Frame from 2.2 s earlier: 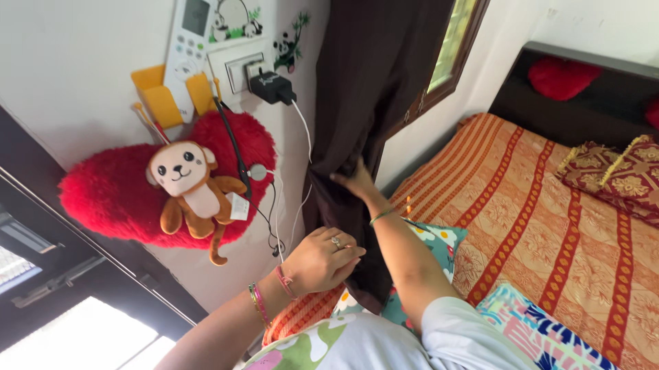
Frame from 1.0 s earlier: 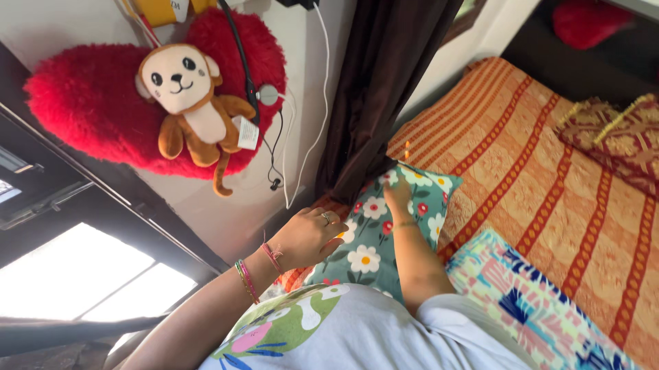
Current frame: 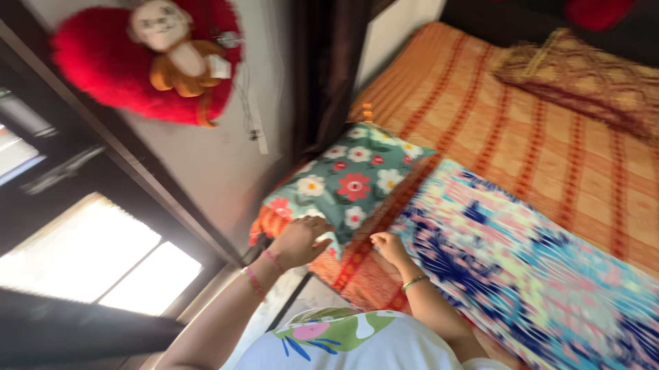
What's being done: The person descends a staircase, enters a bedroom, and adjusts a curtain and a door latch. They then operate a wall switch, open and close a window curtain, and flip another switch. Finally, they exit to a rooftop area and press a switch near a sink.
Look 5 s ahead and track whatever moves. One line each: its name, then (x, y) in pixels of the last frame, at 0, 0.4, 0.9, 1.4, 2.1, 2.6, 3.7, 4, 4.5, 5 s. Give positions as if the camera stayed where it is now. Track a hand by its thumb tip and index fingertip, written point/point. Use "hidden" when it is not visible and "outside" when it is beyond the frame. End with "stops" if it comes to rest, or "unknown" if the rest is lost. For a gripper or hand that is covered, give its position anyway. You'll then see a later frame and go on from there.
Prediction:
left hand: (330, 241)/(333, 230) (472, 293)/(476, 281) outside outside outside unknown
right hand: (374, 235)/(371, 235) (557, 343)/(552, 336) outside outside unknown

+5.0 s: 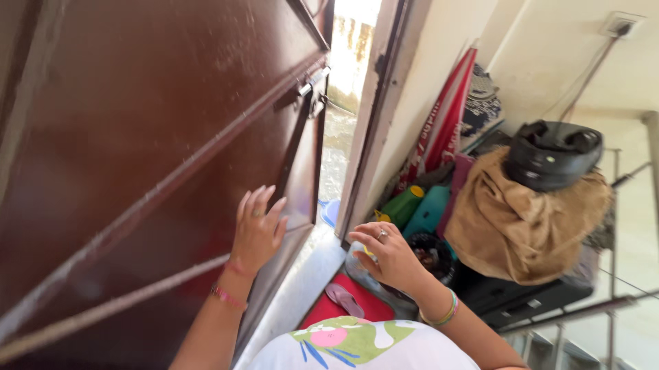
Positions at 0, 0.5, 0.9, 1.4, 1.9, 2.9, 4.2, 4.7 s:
brown metal door: (170, 164) (202, 105) (233, 95) (210, 125) (158, 131) hidden hidden hidden
left hand: (286, 219)/(284, 201) (304, 126)/(303, 108) (300, 115)/(290, 85) (259, 99)/(242, 72) (195, 98)/(176, 79) unknown
right hand: (357, 257)/(353, 237) (345, 170)/(344, 153) (345, 128)/(342, 116) (320, 119)/(316, 109) (270, 101)/(267, 92) (278, 97)/(276, 88) (296, 99)/(310, 96) (301, 95)/(313, 91)

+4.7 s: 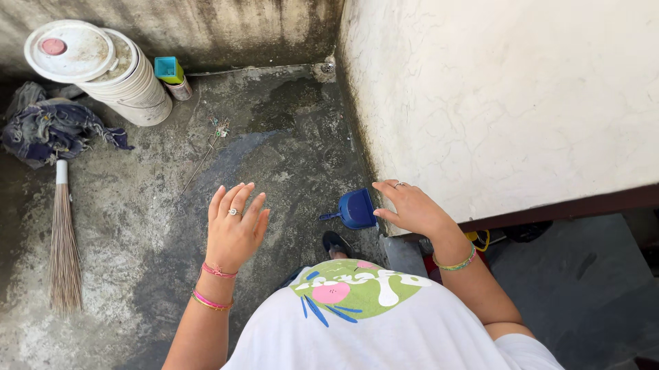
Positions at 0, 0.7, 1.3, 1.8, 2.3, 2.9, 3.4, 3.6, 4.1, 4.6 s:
left hand: (265, 210)/(262, 195) (237, 293)/(222, 289) outside outside outside outside outside outside outside unknown
right hand: (377, 212)/(377, 184) (335, 168)/(316, 148) (258, 200)/(232, 190) (14, 315)/outside outside outside outside outside unknown

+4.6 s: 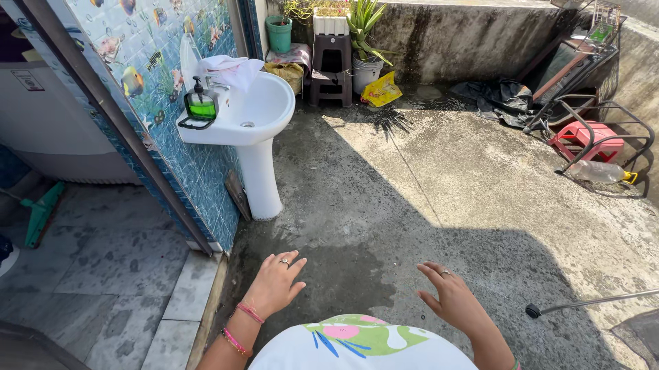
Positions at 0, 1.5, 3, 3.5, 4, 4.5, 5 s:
left hand: (301, 285)/(301, 260) (282, 66)/(281, 61) outside outside outside outside (226, 8)/outside
right hand: (420, 293)/(419, 264) (328, 64)/(325, 58) (297, 43)/(289, 39) (298, 45)/(290, 41) (299, 46)/(290, 42) (302, 46)/(294, 43) (312, 43)/(305, 38)

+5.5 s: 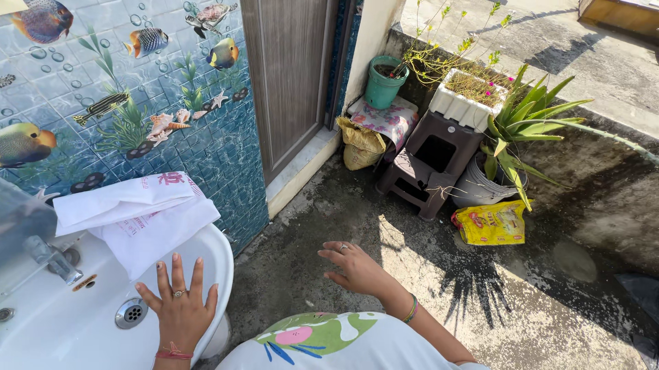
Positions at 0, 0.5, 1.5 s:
left hand: (215, 285)/(200, 259) (199, 312)/(181, 286) outside
right hand: (327, 276)/(322, 253) (337, 299)/(329, 294) outside

